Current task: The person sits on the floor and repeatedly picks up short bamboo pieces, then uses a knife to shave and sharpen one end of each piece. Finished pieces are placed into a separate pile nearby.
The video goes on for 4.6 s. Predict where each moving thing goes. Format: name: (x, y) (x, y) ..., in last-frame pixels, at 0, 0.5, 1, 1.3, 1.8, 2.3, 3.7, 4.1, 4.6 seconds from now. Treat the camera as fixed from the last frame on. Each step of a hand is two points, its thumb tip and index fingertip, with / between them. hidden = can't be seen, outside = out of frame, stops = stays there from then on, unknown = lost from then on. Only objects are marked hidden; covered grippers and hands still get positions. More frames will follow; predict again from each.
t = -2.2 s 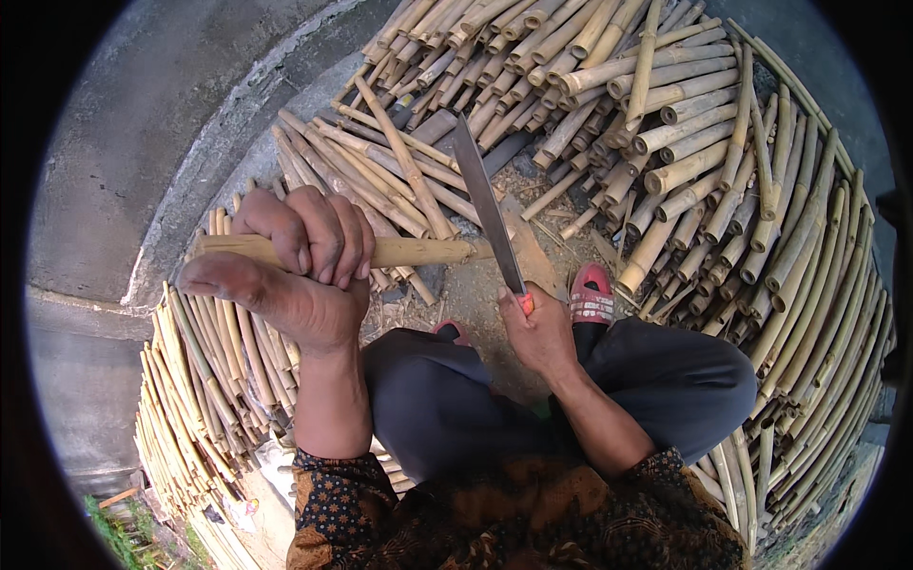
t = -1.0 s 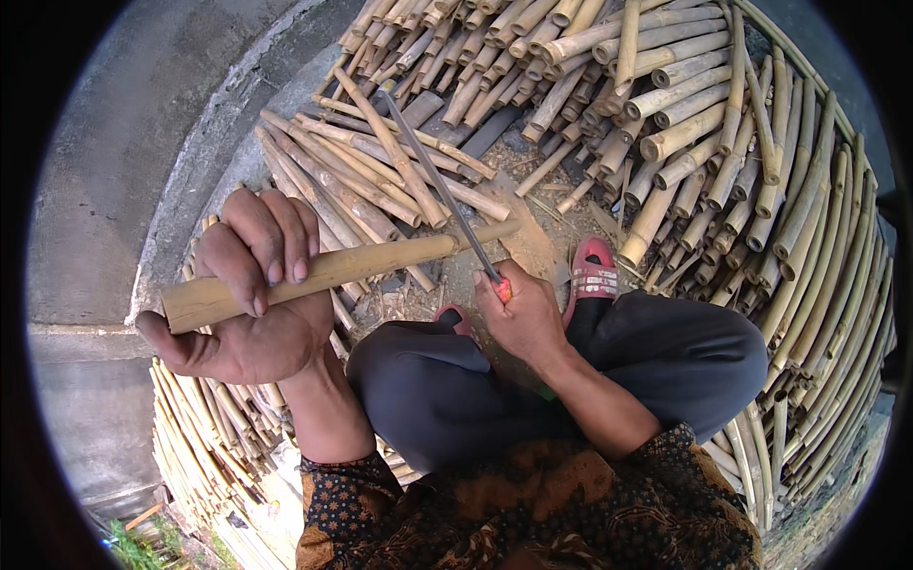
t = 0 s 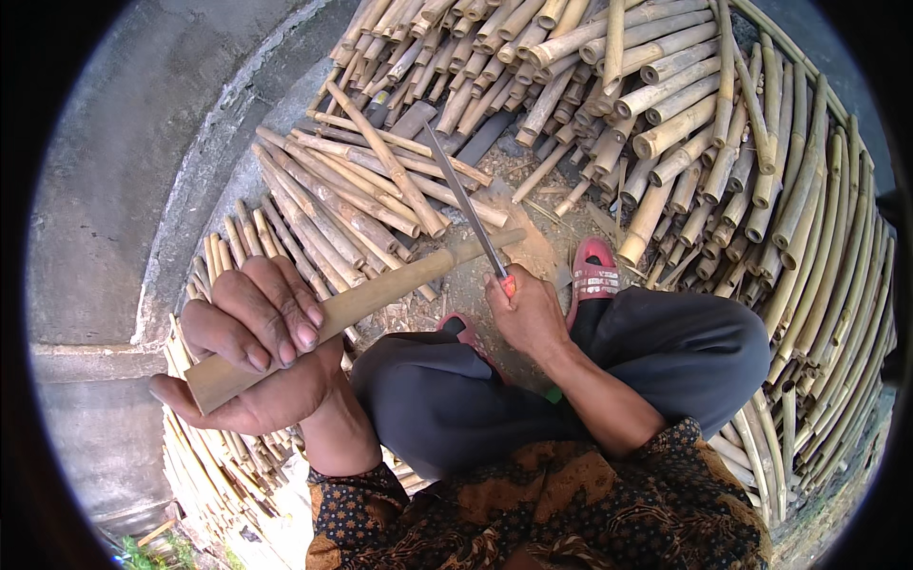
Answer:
machete with orange handle: (468, 208) (435, 169) (445, 208) (460, 167) (461, 198) (500, 225) (510, 223) (452, 204) (522, 243)
pale yellow bamboo piece: (375, 294) (366, 283) (376, 281) (372, 284) (381, 267) (384, 273) (365, 259) (357, 272) (346, 214)
left hand: (149, 397)/(251, 367) (143, 334)/(239, 357) (151, 327)/(261, 362) (143, 322)/(260, 371) (150, 298)/(267, 359) (153, 312)/(271, 370) (141, 254)/(240, 333) (146, 255)/(242, 352) (148, 287)/(230, 205)
right hand: (483, 282)/(497, 292) (486, 288)/(502, 294) (490, 284)/(508, 291) (493, 286)/(508, 295) (492, 282)/(507, 286) (499, 271)/(516, 281) (515, 271)/(527, 281) (486, 280)/(505, 289) (533, 295)/(542, 303)

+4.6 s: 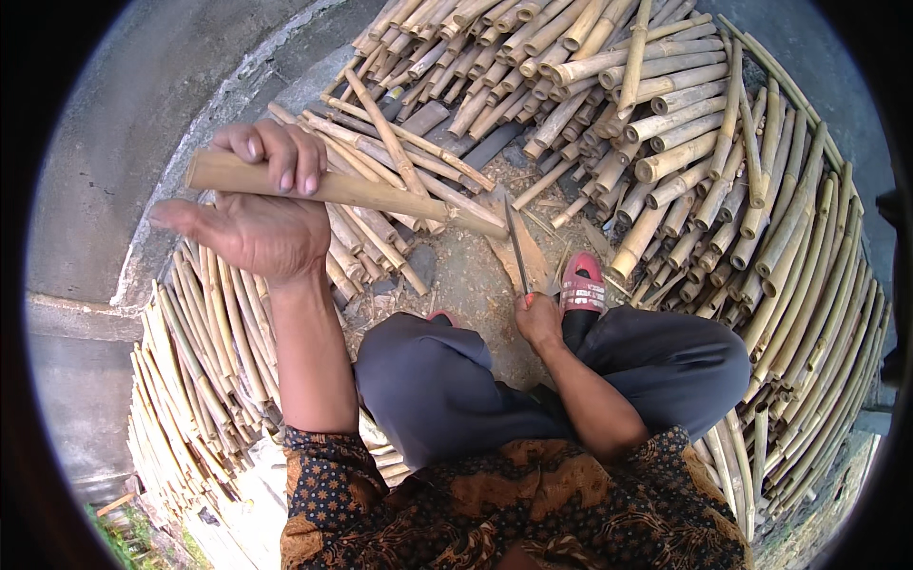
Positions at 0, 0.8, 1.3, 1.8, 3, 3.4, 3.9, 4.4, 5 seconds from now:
machete with orange handle: (516, 249) (535, 258) (533, 255) (533, 260) (540, 265) stops
pale yellow bamboo piece: (364, 192) (242, 401) (323, 528) (302, 501) stops
pair of thick greyish bamboo pieces: hidden (313, 203) (313, 203) (313, 203) (313, 203) (313, 203) (298, 203) (265, 226) (263, 244)
left hand: (162, 224)/(266, 155) (248, 379)/(257, 379) (363, 526)/(366, 535) (344, 502)/(329, 506) (366, 284)/(349, 296) (338, 299)/(357, 308) (363, 265)/(331, 254) (312, 293)/(291, 294) (342, 289)/(329, 288)
right hand: (522, 300)/(528, 309) (538, 301)/(550, 308) (528, 293)/(543, 298) (532, 297)/(549, 302) (545, 306)/(558, 305) stops

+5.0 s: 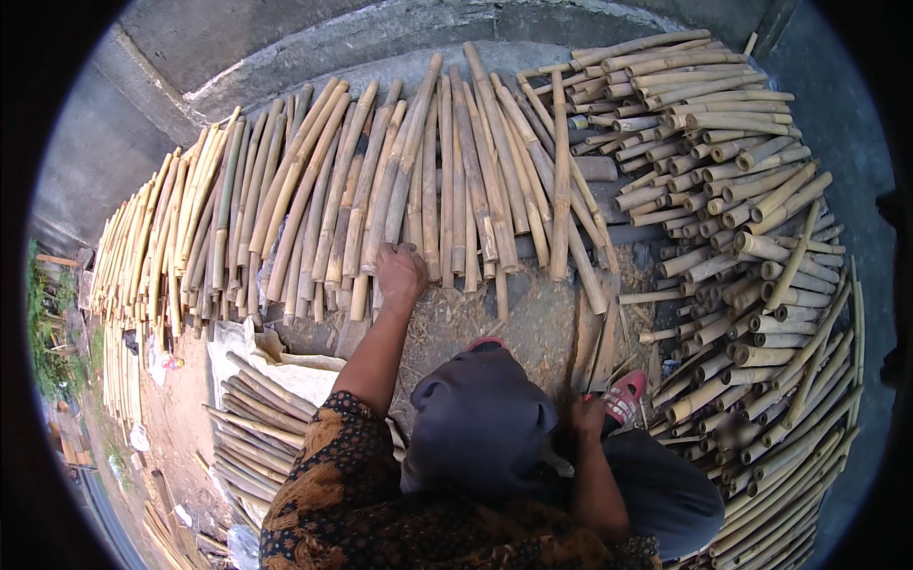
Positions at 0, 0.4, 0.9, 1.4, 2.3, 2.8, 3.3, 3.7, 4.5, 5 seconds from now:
machete with orange handle: (596, 356) (594, 358) (592, 351) (593, 352) (609, 341) (650, 322) (707, 290) (731, 299) (729, 313) (658, 310)
grey-brown bamboo piece: (447, 178) (445, 172) (414, 183) (440, 214) (497, 174) (545, 206) (587, 226) (645, 322) (666, 411) (663, 423)
left hand: (427, 258)/(415, 247) (463, 259)/(450, 265) (376, 236)/(390, 249) (425, 279)/(442, 286) (537, 240)/(516, 207) (483, 119)/(492, 102) (585, 72)/(582, 58) (719, 301)/(709, 293) (698, 471)/(683, 445) (681, 477)/(666, 464)
right hand: (576, 394)/(583, 401) (575, 392)/(582, 400) (572, 390)/(578, 396) (572, 388)/(578, 396) (588, 380)/(586, 388) (620, 367)/(617, 376) (657, 376)/(656, 371) (647, 429)/(643, 419) (631, 447)/(633, 439) (611, 422)/(616, 420)

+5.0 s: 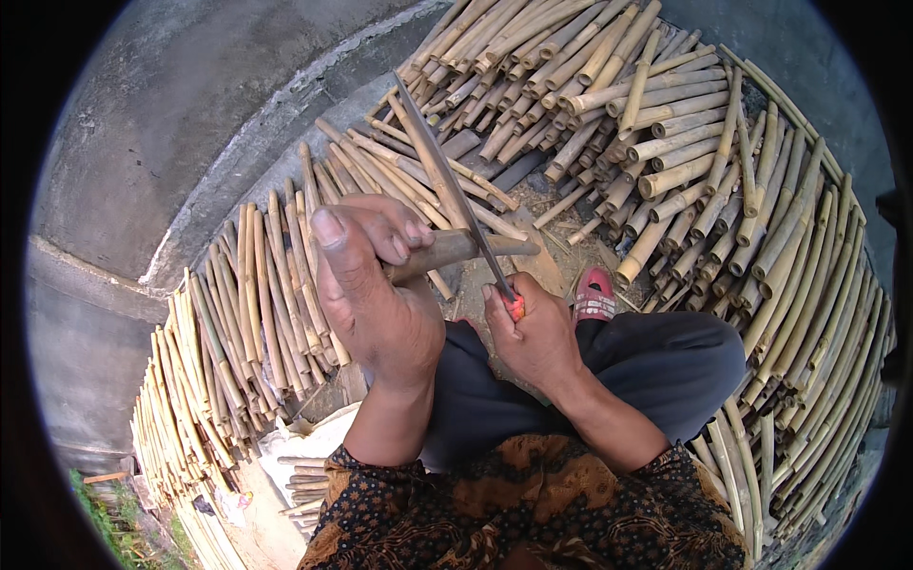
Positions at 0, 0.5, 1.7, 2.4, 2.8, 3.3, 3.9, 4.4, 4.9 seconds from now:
machete with orange handle: (456, 197) (525, 238) (487, 214) (492, 219) (482, 208) (425, 200) (466, 255) (532, 293) (537, 252)
grey-brown bamboo piece: (445, 248) (427, 264) (451, 257) (443, 264) (434, 259) (448, 262) (440, 258) (391, 207) (401, 172)
left hand: (304, 229)/(383, 251) (276, 225)/(360, 252) (249, 256)/(352, 263) (232, 277)/(340, 261) (233, 267)/(347, 267) (231, 295)/(356, 284) (221, 252)/(317, 283) (218, 178)/(278, 139) (300, 77)/(319, 102)
right hand: (486, 293)/(504, 293) (526, 293)/(537, 305) (509, 300)/(524, 312) (505, 306)/(519, 312) (499, 305)/(515, 316) (487, 313)/(504, 317) (497, 310)/(512, 318) (538, 327)/(546, 333) (539, 307)/(547, 312)

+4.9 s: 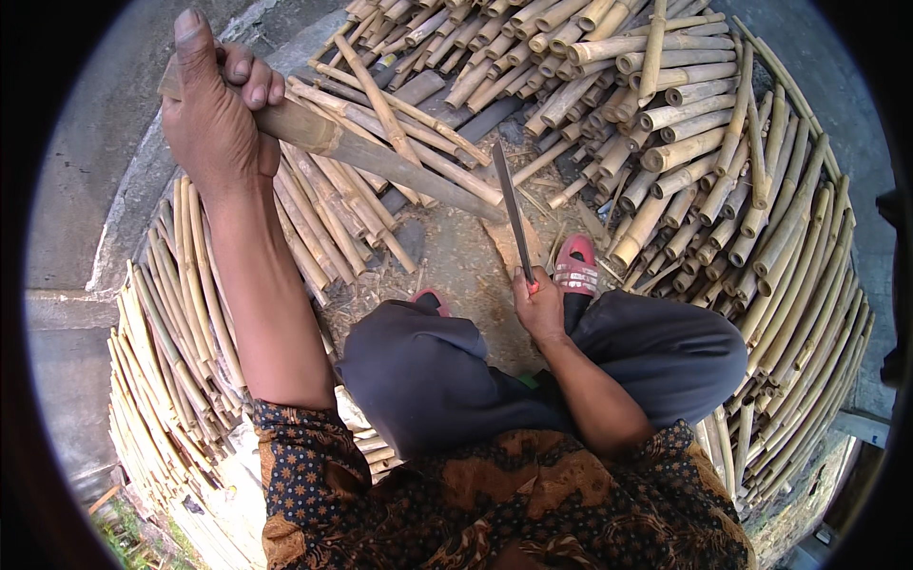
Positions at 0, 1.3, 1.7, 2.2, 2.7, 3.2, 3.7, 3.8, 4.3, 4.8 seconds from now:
machete with orange handle: (514, 217) (526, 254) (526, 251) (528, 247) (530, 245) (535, 239) hidden hidden hidden hidden
grey-brown bamboo piece: (349, 147) (344, 138) (182, 269) (300, 472) (326, 479) (297, 481) stops
tan and grey bamboo piece: hidden hidden hidden (230, 255) (230, 255) (230, 255) (230, 255) (230, 255) (216, 270) (263, 264)
left hand: (187, 25)/(222, 56) (261, 41)/(278, 46) (148, 194)/(163, 178) (348, 464)/(346, 452) (354, 470)/(341, 458) (321, 385)/(321, 388) (292, 348)/(299, 346) (289, 346)/(296, 345) (230, 360)/(244, 358) (288, 309)/(312, 303)
right hand: (517, 281)/(525, 284) (527, 298)/(537, 307) (529, 294)/(540, 304) (530, 293)/(542, 299) (532, 288)/(548, 292) (538, 292)/(551, 295) (546, 294)/(555, 298) (544, 298)/(555, 299) (536, 297)/(552, 297) (534, 296)/(549, 296)

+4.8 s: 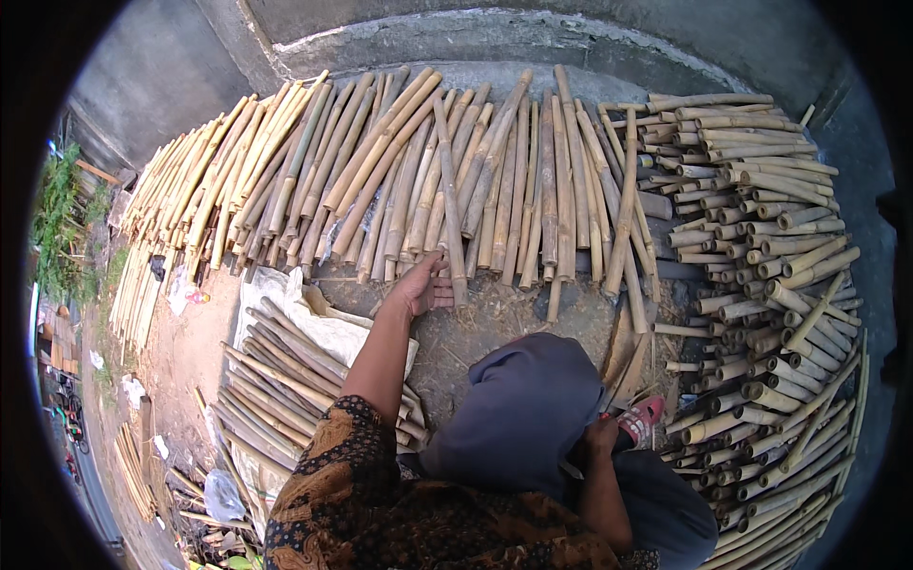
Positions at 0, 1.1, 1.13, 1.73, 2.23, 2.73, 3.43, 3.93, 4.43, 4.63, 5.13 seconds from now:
tan and grey bamboo piece: (451, 199) (445, 168) (445, 168) (445, 168) (445, 168) (445, 168) hidden hidden hidden hidden hidden
thin yellow bamboo piece: (816, 312) (816, 312) (816, 312) (816, 312) (816, 312) (816, 312) (816, 312) (811, 310) (809, 268) stops
left hand: (444, 250)/(455, 264) (432, 218)/(415, 210) (412, 211)/(394, 203) (367, 238)/(361, 248) (321, 265)/(333, 267) (356, 262)/(366, 264) (585, 155)/(581, 162) (779, 348)/(777, 317) (768, 301)/(767, 279) (786, 318)/(770, 311) (758, 229)/(737, 250)
right hand: (593, 413)/(599, 422) (592, 416)/(599, 422) (591, 417)/(599, 422) (594, 418)/(598, 425) (598, 416)/(599, 424) (594, 418)/(602, 424) (592, 391)/(582, 394) (584, 385)/(568, 393) (584, 381)/(574, 389) stops

